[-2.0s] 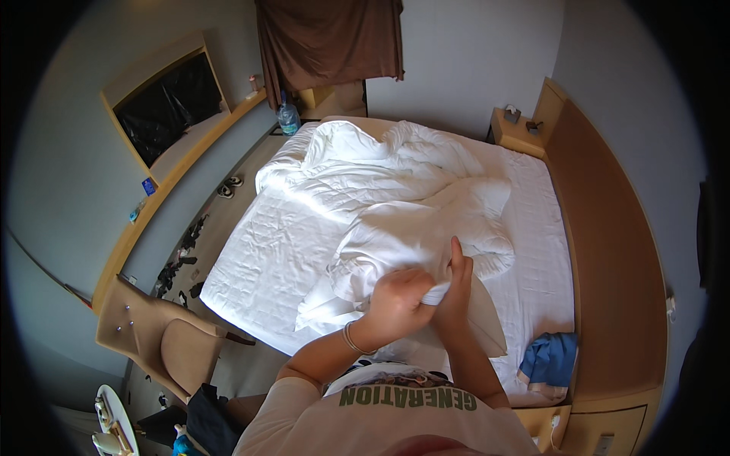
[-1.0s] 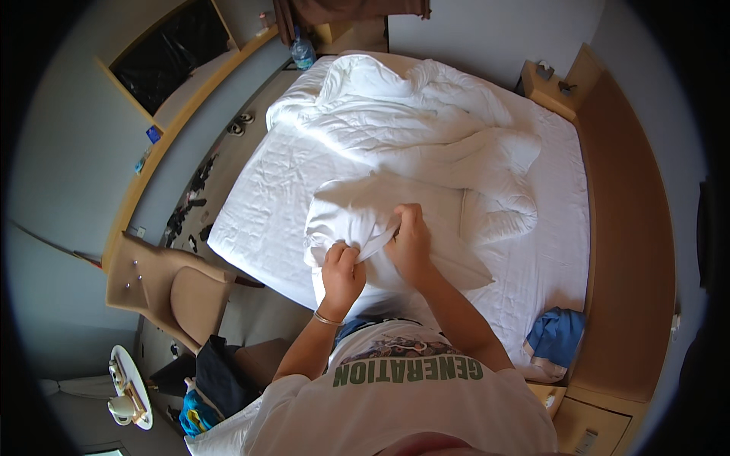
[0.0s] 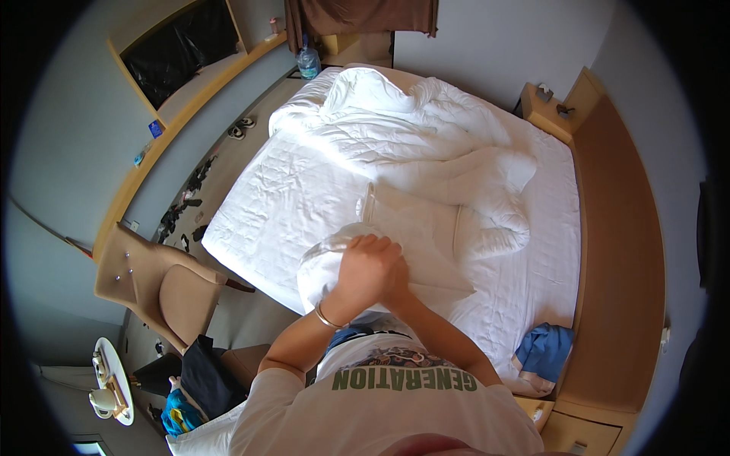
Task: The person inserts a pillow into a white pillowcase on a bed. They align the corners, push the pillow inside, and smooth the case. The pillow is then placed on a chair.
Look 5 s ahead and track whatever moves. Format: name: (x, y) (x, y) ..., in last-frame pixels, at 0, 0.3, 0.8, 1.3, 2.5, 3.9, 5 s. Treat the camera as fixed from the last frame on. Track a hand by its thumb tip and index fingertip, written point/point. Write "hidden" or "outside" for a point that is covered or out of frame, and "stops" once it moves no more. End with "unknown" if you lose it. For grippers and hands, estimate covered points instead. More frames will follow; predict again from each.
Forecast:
white pillow in pillowcase: (354, 274) (368, 267) (386, 268) (388, 277) (375, 266) (377, 272) (373, 257)
left hand: (389, 262)/(389, 260) (414, 273)/(416, 270) (371, 246)/(370, 237) (413, 234)/(406, 235) (338, 234)/(342, 231) (367, 259)/(365, 246) (290, 218)/(291, 210)
right hand: (386, 271)/(384, 258) (370, 258)/(375, 246) (382, 262)/(392, 242) (392, 254)/(409, 230) (397, 258)/(402, 248) (397, 278)/(406, 265) (448, 254)/(451, 240)

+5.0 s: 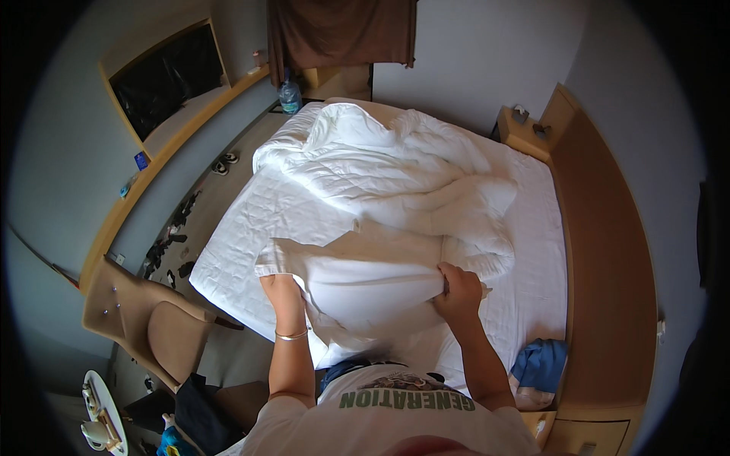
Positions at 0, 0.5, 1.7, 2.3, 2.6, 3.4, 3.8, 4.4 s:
white pillow in pillowcase: (365, 294) (330, 276) (331, 294) (335, 290) (332, 292) (329, 275) (330, 270) (333, 271)
left hand: (281, 259)/(282, 251) (377, 289)/(384, 270) (400, 287)/(403, 277) (420, 322)/(421, 320) (398, 291)/(408, 276) (389, 290)/(389, 285) (396, 300)/(399, 292) (374, 272)/(385, 256)
right hand: (438, 286)/(440, 272) (395, 286)/(400, 284) (405, 313)/(437, 289) (404, 260)/(420, 241) (403, 293)/(430, 285) (346, 296)/(357, 274) (397, 262)/(417, 249) (373, 300)/(379, 291)

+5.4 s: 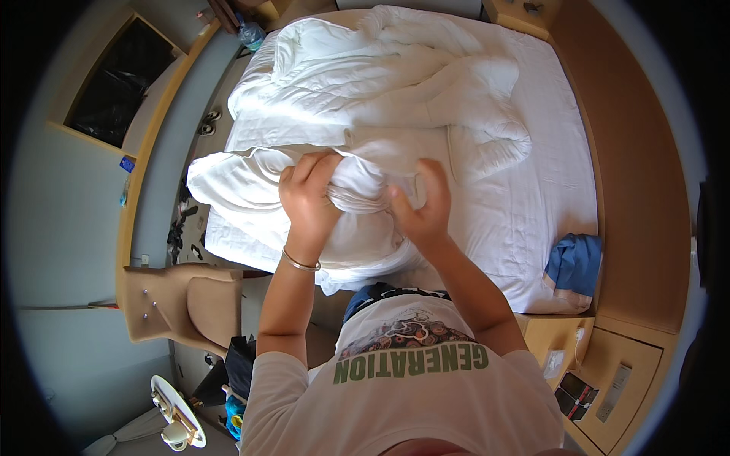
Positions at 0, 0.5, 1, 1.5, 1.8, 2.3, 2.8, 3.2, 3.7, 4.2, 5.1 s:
white pillow in pillowcase: (308, 217) (308, 197) (362, 213) (309, 186) (306, 167) (332, 179) (323, 178) (322, 179) (343, 196) (306, 202) (347, 229)
left hand: (340, 176)/(341, 160) (354, 236)/(366, 213) (362, 263)/(371, 246) (366, 206)/(363, 209) (341, 187)/(332, 196) (370, 219)/(368, 215) (303, 231)/(300, 230) (312, 224)/(311, 222) (272, 208)/(280, 225) (426, 104)/(389, 107) (344, 257)/(324, 247)
right hand: (391, 187)/(409, 155) (412, 121)/(400, 137) (459, 131)/(449, 133) (398, 128)/(398, 125) (368, 213)/(363, 204) (400, 221)/(400, 218) (399, 213)/(395, 206) (393, 199)/(388, 195) (408, 236)/(426, 232) (409, 260)/(410, 275) (366, 263)/(357, 243)

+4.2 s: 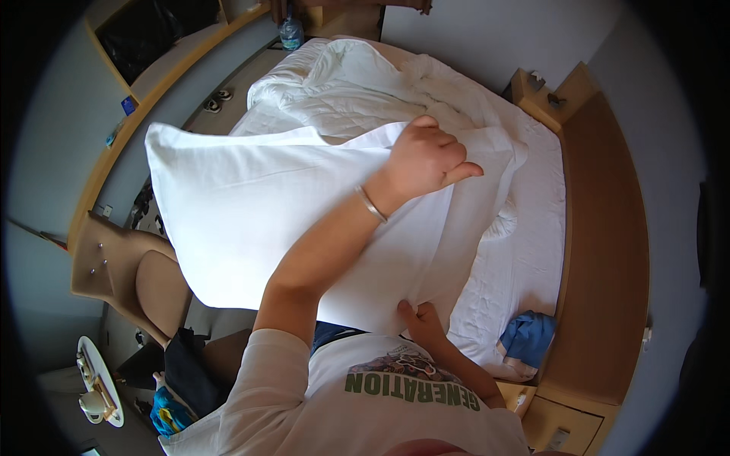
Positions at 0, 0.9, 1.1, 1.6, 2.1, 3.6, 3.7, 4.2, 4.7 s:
white pillow in pillowcase: (325, 222) (327, 256) (324, 254) (316, 252) (312, 275) (340, 259) (340, 262) (342, 260) (375, 254)
left hand: (477, 177)/(444, 166) (316, 281)/(299, 266) (334, 263)/(319, 253) (312, 269)/(301, 254) (289, 244)/(283, 257) (346, 276)/(345, 260) (348, 271)/(346, 257) (340, 299)/(331, 275) (311, 281)/(329, 278)
right hand: (399, 304)/(394, 318) (337, 293)/(334, 272) (346, 276)/(348, 257) (362, 230)/(375, 216) (338, 301)/(348, 298) (349, 299)/(361, 279) (351, 292)/(362, 274) (394, 306)/(416, 315) (410, 293)/(410, 288)

